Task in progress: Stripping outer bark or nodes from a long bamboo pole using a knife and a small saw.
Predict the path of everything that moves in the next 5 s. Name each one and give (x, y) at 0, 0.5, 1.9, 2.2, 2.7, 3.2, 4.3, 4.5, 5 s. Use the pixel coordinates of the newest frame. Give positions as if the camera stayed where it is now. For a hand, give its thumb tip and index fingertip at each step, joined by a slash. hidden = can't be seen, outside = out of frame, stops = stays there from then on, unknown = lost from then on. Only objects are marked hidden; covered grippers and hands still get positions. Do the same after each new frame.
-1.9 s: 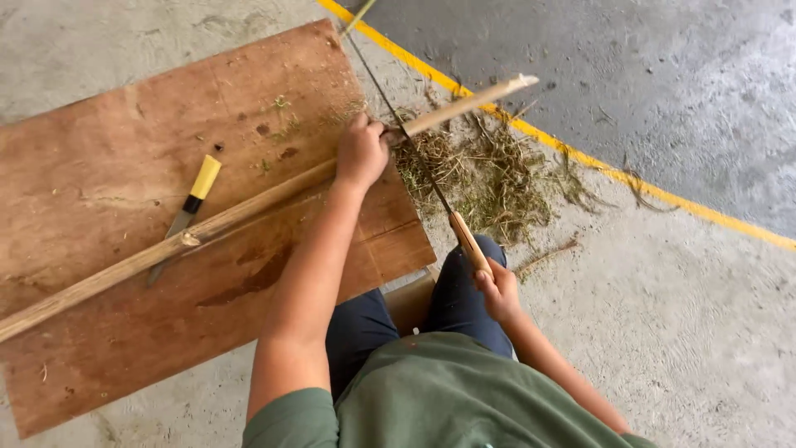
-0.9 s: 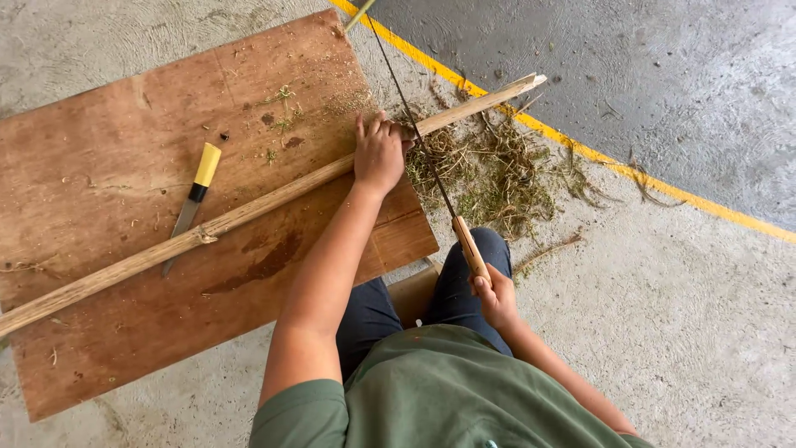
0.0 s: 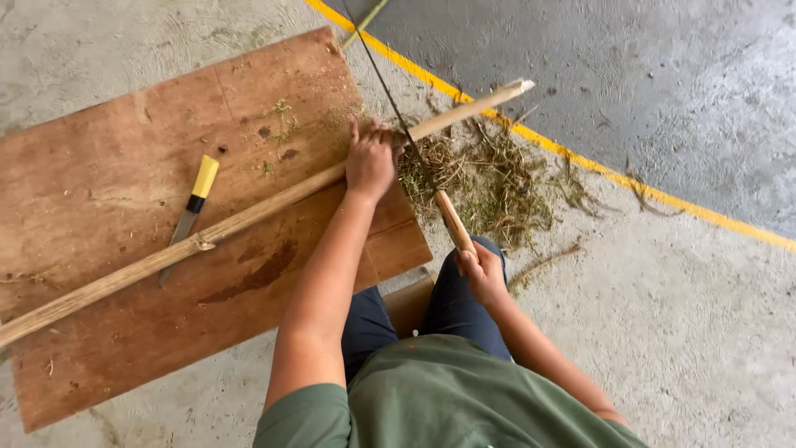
hand saw with wooden handle: (423, 163) (430, 179) (421, 132) (433, 178) (415, 120) (419, 118) (432, 169) (422, 134) (411, 104)
long bamboo pole: (260, 210) (259, 207) (261, 203) (262, 204) (261, 197) (263, 192) stops
right hand: (460, 247)/(459, 257) (467, 270)/(463, 275) (457, 217)/(454, 240) (464, 267)/(458, 273) (456, 206)/(452, 219) (460, 205)/(458, 228) (466, 261)/(462, 268) (463, 220)/(459, 239) (454, 194)/(454, 218)

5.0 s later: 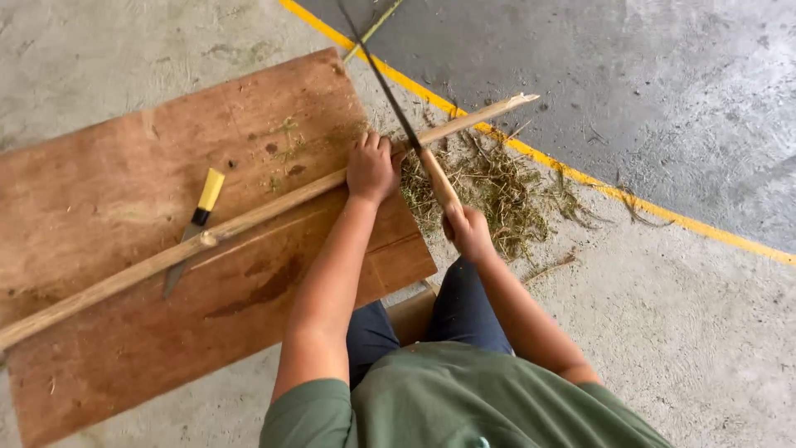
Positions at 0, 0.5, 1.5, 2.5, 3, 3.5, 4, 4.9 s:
hand saw with wooden handle: (408, 129) (405, 133) (429, 188) (429, 185) (416, 156) (401, 121) (411, 137) (436, 203)
long bamboo pole: (264, 213) (257, 216) (251, 209) (252, 198) (250, 202) (248, 198) (252, 198) (256, 202)
left hand: (389, 151)/(386, 149) (391, 150)/(384, 148) (384, 148)/(379, 147) (379, 147)/(377, 140) (387, 144)/(380, 129) (379, 133)/(378, 130) (376, 148)/(376, 138) (385, 142)/(377, 133)
right hand: (452, 213)/(453, 237) (444, 227)/(445, 243) (461, 270)/(460, 283) (468, 268)/(465, 289) (455, 238)/(455, 259) (442, 208)/(441, 228) (448, 221)/(448, 243) (472, 284)/(469, 293)

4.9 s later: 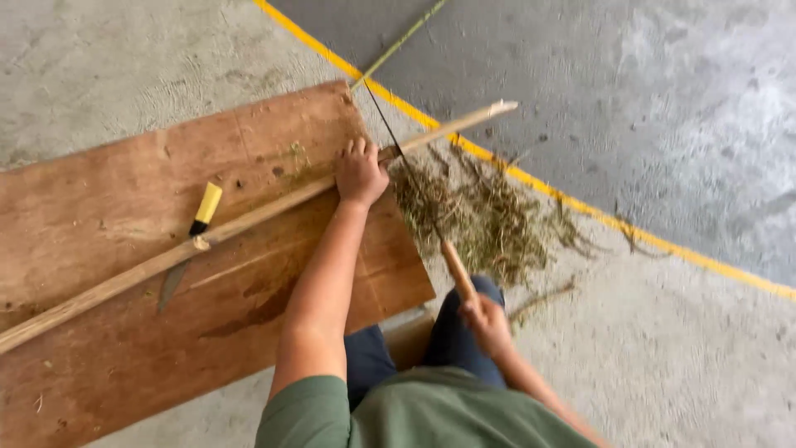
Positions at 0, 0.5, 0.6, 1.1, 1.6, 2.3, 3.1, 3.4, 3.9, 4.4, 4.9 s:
hand saw with wooden handle: (432, 215) (419, 193) (431, 215) (408, 157) (421, 172) (407, 158) (439, 216) (440, 220) (427, 197) (407, 135) (405, 146)
left hand: (381, 157)/(372, 148) (380, 159)/(371, 152) (379, 163)/(375, 155) (385, 169)/(384, 159) (398, 160)/(380, 183) (393, 165)/(389, 162) (381, 155)/(380, 148) (385, 149)/(376, 145) (378, 154)/(379, 154) (383, 160)/(386, 160) (387, 148)/(381, 158)
right hand: (468, 295)/(466, 304) (458, 274)/(459, 290) (467, 292)/(465, 302) (446, 231)/(441, 248) (443, 245)/(432, 229) (435, 236)/(431, 245) (476, 296)/(476, 306) (480, 302)/(476, 310) (466, 273)/(463, 287) (446, 213)/(447, 234) (440, 227)/(440, 246)

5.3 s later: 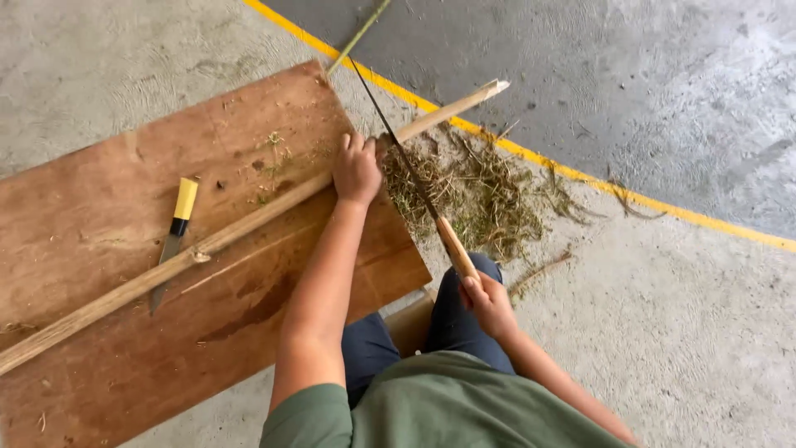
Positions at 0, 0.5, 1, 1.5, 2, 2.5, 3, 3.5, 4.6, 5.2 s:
hand saw with wooden handle: (424, 193) (413, 164) (421, 181) (420, 189) (405, 147) (395, 115) (401, 143) (432, 208) (411, 169) (424, 194)
long bamboo pole: (252, 221) (254, 219) (257, 223) (252, 216) (252, 216) (253, 204) (255, 216) stops
left hand: (368, 141)/(372, 133) (377, 141)/(377, 143) (374, 154)/(382, 152) (378, 157)/(376, 150) (373, 152)/(376, 144) (375, 137)/(374, 142) (372, 160)/(380, 151) (370, 154)/(373, 155) (369, 149)/(372, 154) (371, 161)/(375, 168)
right hand: (469, 273)/(467, 289) (456, 248)/(457, 269) (458, 259)/(455, 275) (455, 264)/(455, 280) (449, 228)/(447, 251) (432, 204)/(433, 222) (434, 223)/(432, 233) (470, 290)/(464, 299) (455, 254)/(458, 271) (465, 274)/(463, 286)

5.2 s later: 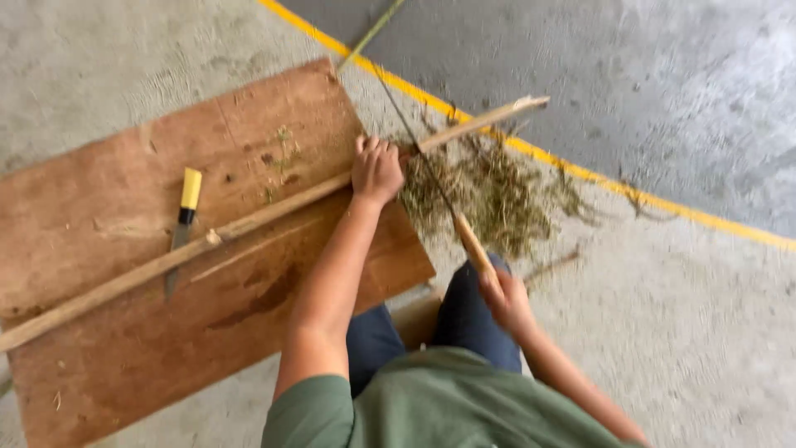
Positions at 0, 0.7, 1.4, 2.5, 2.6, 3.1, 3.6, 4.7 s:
hand saw with wooden handle: (442, 190) (438, 190) (420, 150) (454, 152) (442, 161) (431, 180) (419, 180) (413, 140)
long bamboo pole: (269, 214) (270, 219) (268, 213) (261, 214) (260, 218) (264, 221) (256, 224) (266, 215)
left hand: (388, 156)/(392, 164) (388, 160)/(392, 169) (393, 159)/(391, 172) (400, 149)/(387, 149) (397, 148)/(388, 150) (398, 159)/(388, 164) (397, 160)/(382, 165) (396, 155)/(394, 169)
right hand: (482, 273)/(480, 284) (479, 275)/(480, 286) (453, 238)/(457, 250) (495, 231)/(476, 246) (487, 239)/(472, 253) (464, 254)/(460, 265) (461, 260)/(459, 276) (443, 222)/(443, 241)

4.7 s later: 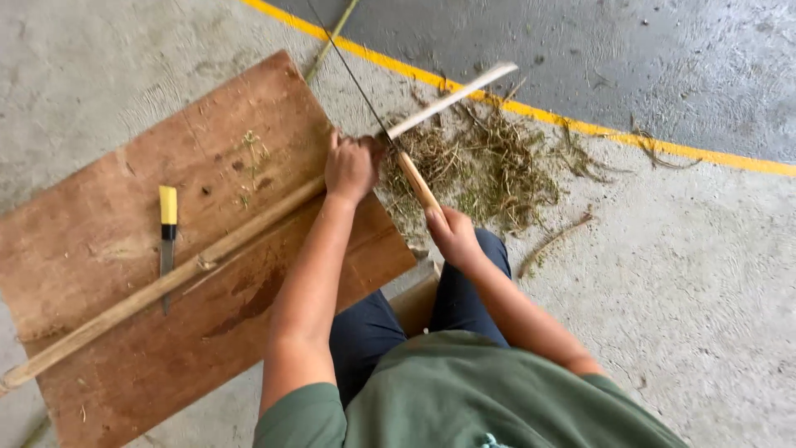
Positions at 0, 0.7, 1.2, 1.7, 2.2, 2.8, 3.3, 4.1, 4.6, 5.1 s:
hand saw with wooden handle: (387, 133) (407, 168) (407, 202) (413, 194) (409, 180) (394, 156) (417, 203) (411, 193) (408, 182) (382, 134)
long bamboo pole: (255, 228) (256, 238) (247, 249) (254, 248) (257, 240) (260, 240) (258, 245) (259, 250) (260, 247) (257, 240)
left hand: (375, 151)/(376, 164) (371, 152)/(367, 159) (353, 147)/(359, 154) (365, 154)/(365, 168) (364, 154)/(369, 157) (363, 150)/(369, 170) (362, 158)/(369, 172) (365, 162)/(372, 178) (366, 159)/(371, 169) (367, 149)/(371, 163)
right hand: (427, 212)/(431, 231) (459, 250)/(461, 267) (452, 278)/(457, 294) (464, 273)/(467, 288) (456, 264)/(460, 280) (437, 237)/(442, 254) (455, 280)/(460, 293) (455, 273)/(459, 286) (448, 264)/(450, 280) (428, 219)/(433, 238)

